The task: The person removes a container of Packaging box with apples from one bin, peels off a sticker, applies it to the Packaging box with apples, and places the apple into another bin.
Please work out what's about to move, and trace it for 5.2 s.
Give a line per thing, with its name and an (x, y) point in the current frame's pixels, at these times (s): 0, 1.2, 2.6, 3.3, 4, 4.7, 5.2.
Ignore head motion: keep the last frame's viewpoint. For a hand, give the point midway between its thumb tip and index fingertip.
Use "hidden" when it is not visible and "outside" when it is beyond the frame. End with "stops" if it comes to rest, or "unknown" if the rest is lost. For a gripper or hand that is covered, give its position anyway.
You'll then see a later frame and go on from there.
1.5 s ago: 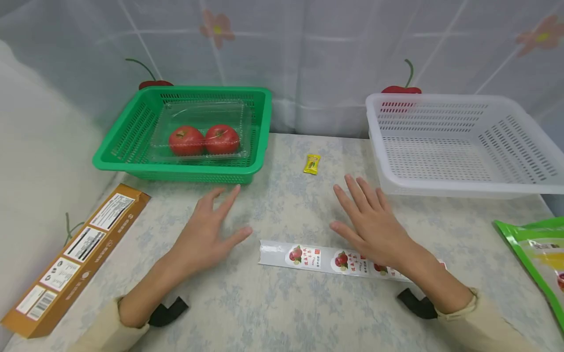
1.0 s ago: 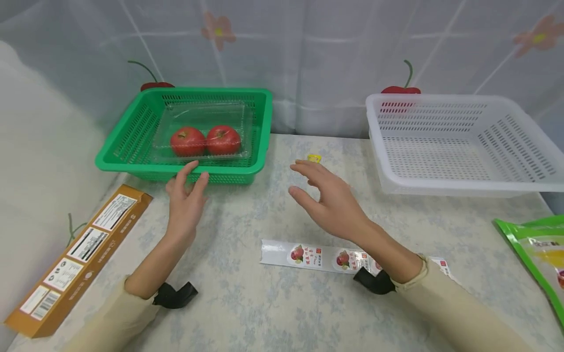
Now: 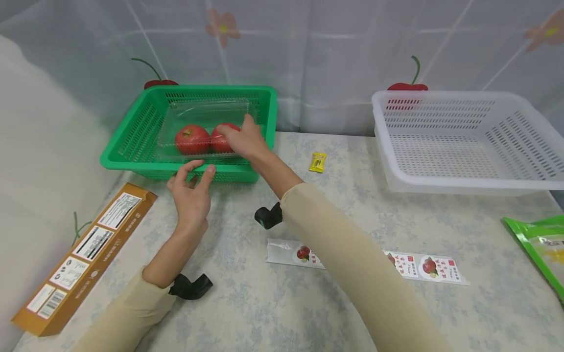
clear plastic box with two red apples: (205, 130) (199, 133) (208, 123) (247, 119) (325, 170) (328, 194) (325, 191)
right hand: (237, 119) (232, 131) (233, 128) (298, 123) (386, 176) (378, 199) (377, 197)

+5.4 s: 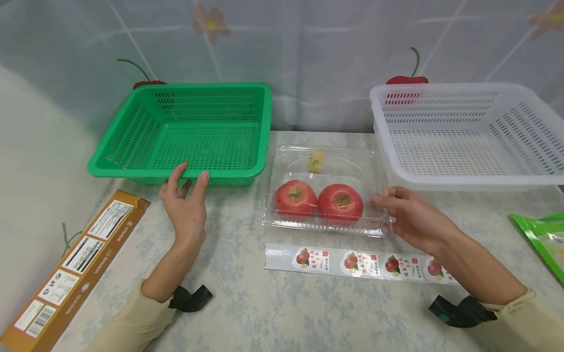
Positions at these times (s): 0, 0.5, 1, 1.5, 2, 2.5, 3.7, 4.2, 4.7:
left hand: (198, 168) (197, 168) (195, 169) (202, 184) (282, 248) (284, 256) stops
right hand: (376, 197) (379, 194) (389, 200) (378, 222) (328, 263) (308, 258) (307, 259) (306, 257) (315, 261)

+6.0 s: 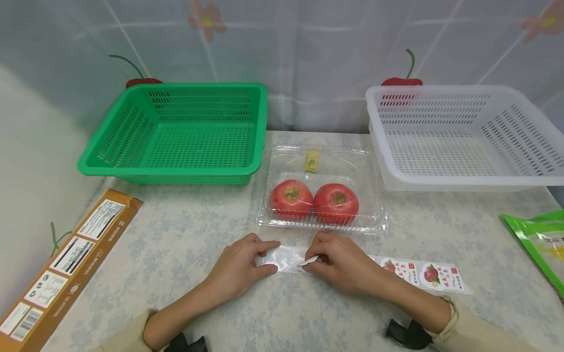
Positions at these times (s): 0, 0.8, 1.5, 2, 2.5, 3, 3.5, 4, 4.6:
white fruit label sticker: (309, 260) (327, 263) (337, 222) (324, 181) (322, 183) (317, 182) (319, 182) (318, 181) (317, 178)
left hand: (280, 257) (280, 258) (280, 258) (284, 258) (276, 202) stops
right hand: (306, 266) (328, 264) (338, 223) (324, 183) (321, 185) (320, 183) (330, 174) (329, 181) (320, 173)

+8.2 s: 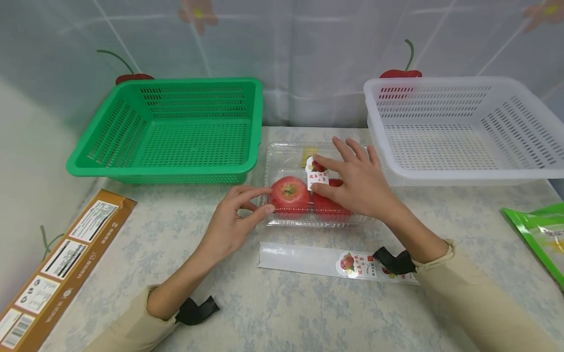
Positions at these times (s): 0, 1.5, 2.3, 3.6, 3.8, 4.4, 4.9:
right hand: (318, 173) (324, 174) (325, 185) (324, 170) (327, 171) (330, 181) (330, 181)

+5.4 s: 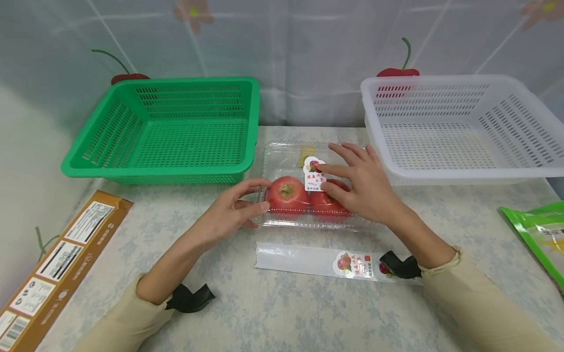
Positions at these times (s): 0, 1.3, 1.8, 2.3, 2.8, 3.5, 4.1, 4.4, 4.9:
clear plastic box with two red apples: (313, 186) (313, 186) (313, 186) (313, 186) (317, 188) (318, 193) (327, 207) (335, 202) (363, 148)
white fruit label sticker: (315, 174) (315, 174) (315, 174) (315, 174) (314, 174) (313, 177) (317, 189) (324, 184) (354, 125)
right hand: (321, 174) (326, 175) (367, 178) (503, 165) (492, 152) stops

